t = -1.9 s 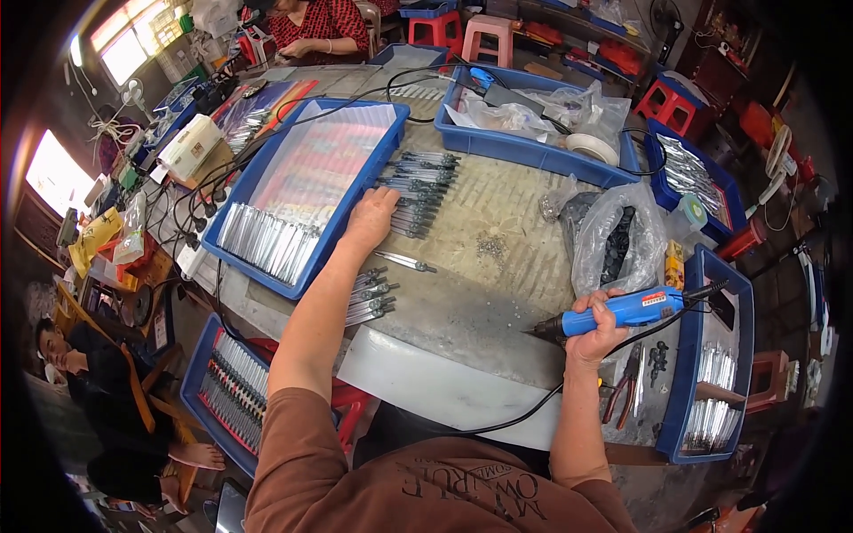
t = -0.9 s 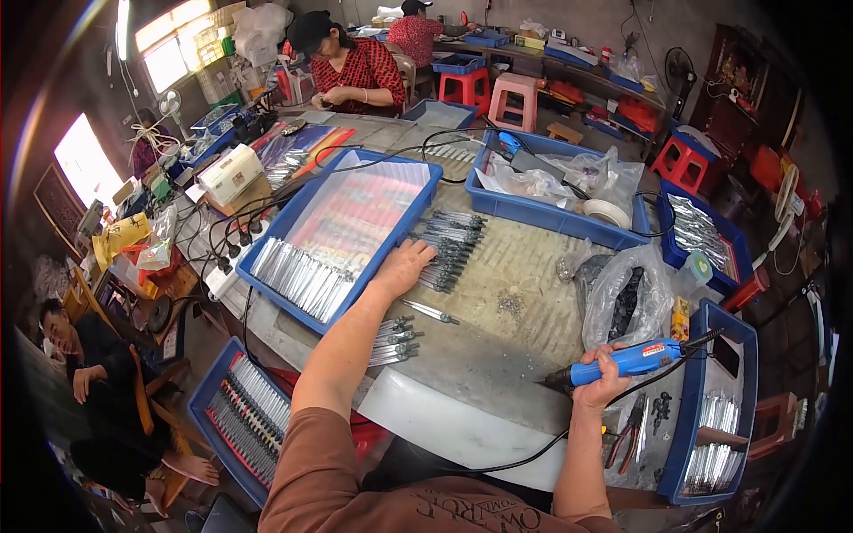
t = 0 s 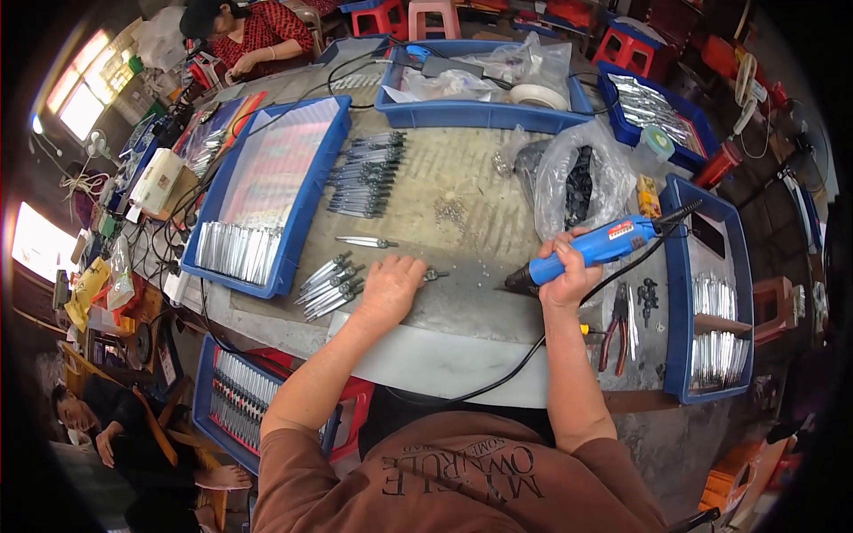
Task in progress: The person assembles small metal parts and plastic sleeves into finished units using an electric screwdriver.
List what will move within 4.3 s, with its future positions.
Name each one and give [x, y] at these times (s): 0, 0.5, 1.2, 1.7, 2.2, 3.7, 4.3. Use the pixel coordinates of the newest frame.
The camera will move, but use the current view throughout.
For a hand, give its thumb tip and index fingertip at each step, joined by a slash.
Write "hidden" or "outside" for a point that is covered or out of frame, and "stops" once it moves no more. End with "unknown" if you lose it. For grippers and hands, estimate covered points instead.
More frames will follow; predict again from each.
blue electric screwdriver: [592, 248] [592, 250] [592, 248] [582, 245] [519, 211] [478, 195] [569, 232]
metal unit with dark tip: [418, 276] [420, 276] [438, 269] [443, 269] [452, 270] [455, 269] [476, 290]
left hand: [421, 282]/[422, 270] [423, 280]/[421, 271] [442, 273]/[440, 265] [445, 272]/[440, 269] [451, 272]/[448, 268] [451, 273]/[452, 270] [474, 294]/[472, 285]
right hand: [564, 242]/[577, 227] [565, 243]/[578, 227] [565, 242]/[577, 226] [552, 240]/[565, 223] [480, 219]/[497, 193] [443, 220]/[457, 195] [526, 234]/[547, 206]

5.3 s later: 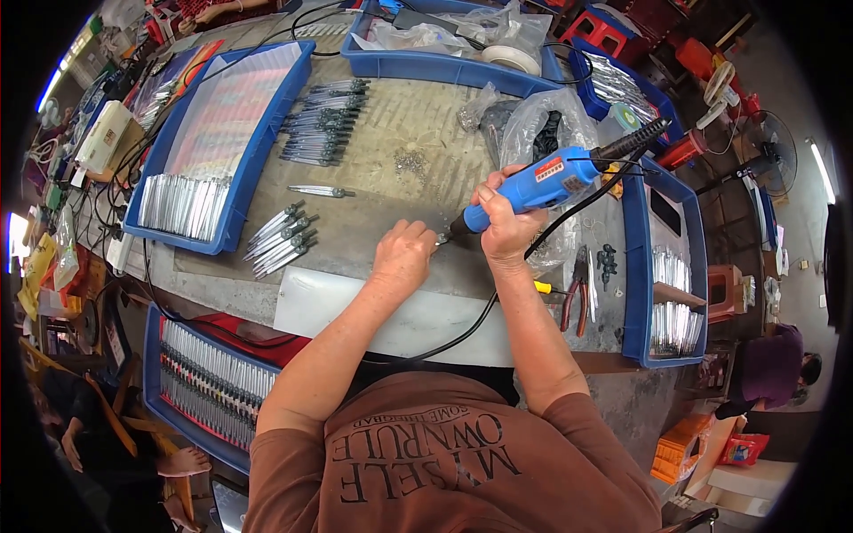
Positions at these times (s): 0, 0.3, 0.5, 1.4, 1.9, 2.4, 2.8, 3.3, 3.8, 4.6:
blue electric screwdriver: [530, 187] [525, 184] [524, 183] [488, 165] [556, 207] [561, 206] [560, 207] [555, 205] [556, 203] [541, 189]
right hand: [489, 189]/[506, 167] [480, 188]/[502, 167] [479, 187]/[500, 166] [440, 190]/[458, 163] [519, 198]/[539, 179] [529, 198]/[544, 182] [528, 198]/[543, 183] [524, 199]/[540, 184] [523, 197]/[538, 181] [502, 188]/[519, 168]

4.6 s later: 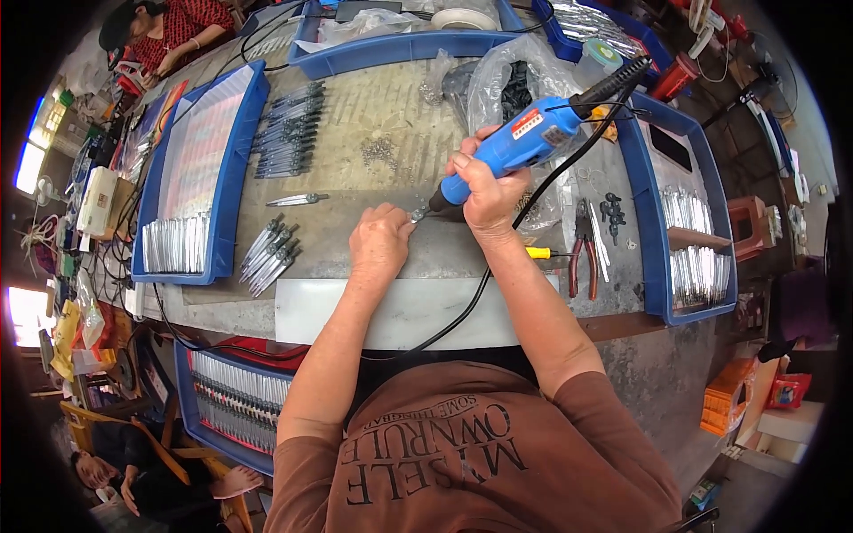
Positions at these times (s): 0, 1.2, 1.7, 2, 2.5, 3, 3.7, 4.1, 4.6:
blue electric screwdriver: [508, 148] [424, 120] [464, 140] [540, 169] [544, 164] stops
metal unit with dark tip: [411, 220] [418, 221] [414, 221] [426, 215] [285, 249] hidden hidden hidden hidden
metal unit with dark tip: [299, 200] [299, 200] [299, 200] [299, 200] [299, 200] [299, 200] [311, 200] [376, 215] [407, 216]
left hand: [409, 225]/[405, 221] [414, 227]/[410, 226] [414, 224]/[411, 223] [414, 230]/[416, 222] [299, 254]/[290, 249] [281, 252]/[273, 244] [314, 202]/[313, 193] [365, 223]/[370, 216] [388, 223]/[395, 212]
right hand: [462, 157]/[479, 131] [393, 147]/[410, 126] [420, 154]/[442, 127] [501, 159]/[521, 135] [515, 157]/[527, 136] [512, 156]/[524, 137] [513, 158]/[526, 139] stops

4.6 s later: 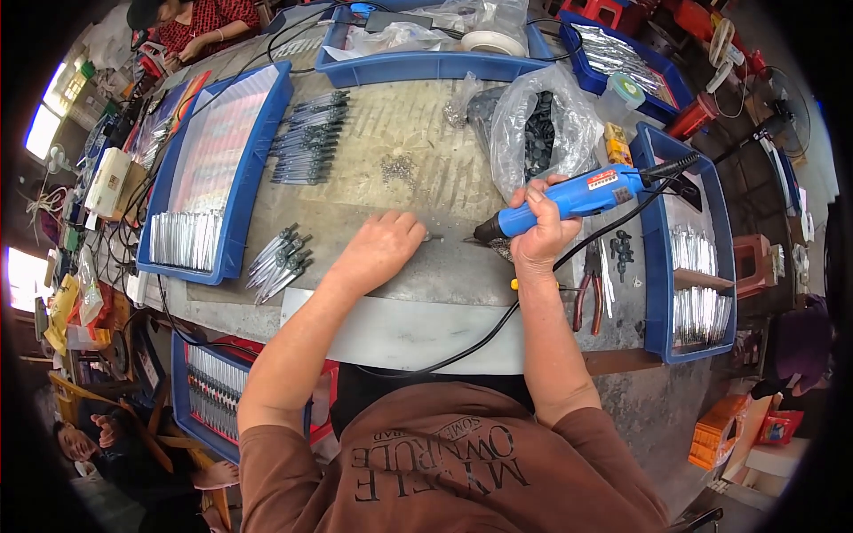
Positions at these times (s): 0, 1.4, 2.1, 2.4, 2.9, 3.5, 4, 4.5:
blue electric screwdriver: [568, 199] [541, 188] [509, 178] [473, 165] [481, 175] [542, 193] [542, 198] [547, 199]
metal unit with dark tip: [422, 237] [427, 238] [427, 239] [428, 240] [430, 239] [438, 251] stops
left hand: [403, 242]/[410, 232] [423, 244]/[418, 240] unknown
right hand: [537, 192]/[552, 175] [500, 186]/[519, 165] [463, 184]/[483, 158] [430, 182]/[446, 159] [431, 192]/[450, 156] [489, 199]/[513, 167] [494, 203]/[515, 173] [501, 201]/[522, 175]

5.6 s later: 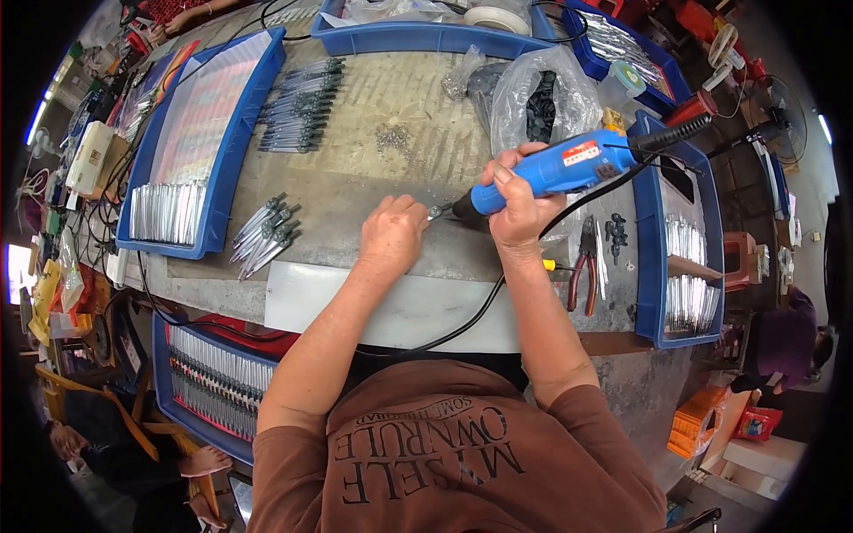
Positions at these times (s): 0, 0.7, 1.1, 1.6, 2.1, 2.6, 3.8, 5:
blue electric screwdriver: [549, 168] [517, 149] [499, 131] [457, 118] [575, 183] [585, 183] [597, 159] [587, 178]
metal unit with dark tip: [428, 216] [430, 217] [431, 217] [433, 218] [436, 211] [431, 208] [255, 425] hidden
right hand: [504, 168]/[523, 143] [471, 156]/[491, 129] [452, 147]/[473, 121] [424, 148]/[438, 123] [526, 171]/[555, 147] [567, 166]/[580, 152] [581, 141]/[582, 134] [563, 161]/[573, 149]

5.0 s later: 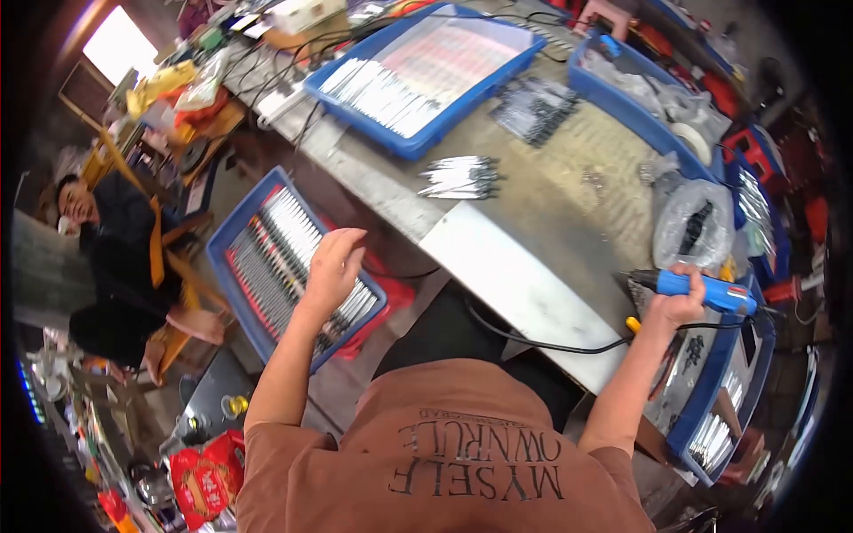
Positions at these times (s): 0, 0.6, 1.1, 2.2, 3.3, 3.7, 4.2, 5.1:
metal unit with dark tip: hidden [455, 180] [383, 200] [284, 325] [282, 325] hidden hidden hidden
left hand: [357, 254]/[359, 236] [450, 186]/[450, 177] [378, 208]/[377, 201] [286, 323]/[289, 312] [286, 325]/[287, 319] [291, 317]/[301, 304] [306, 294]/[312, 277] [463, 189]/[463, 179]

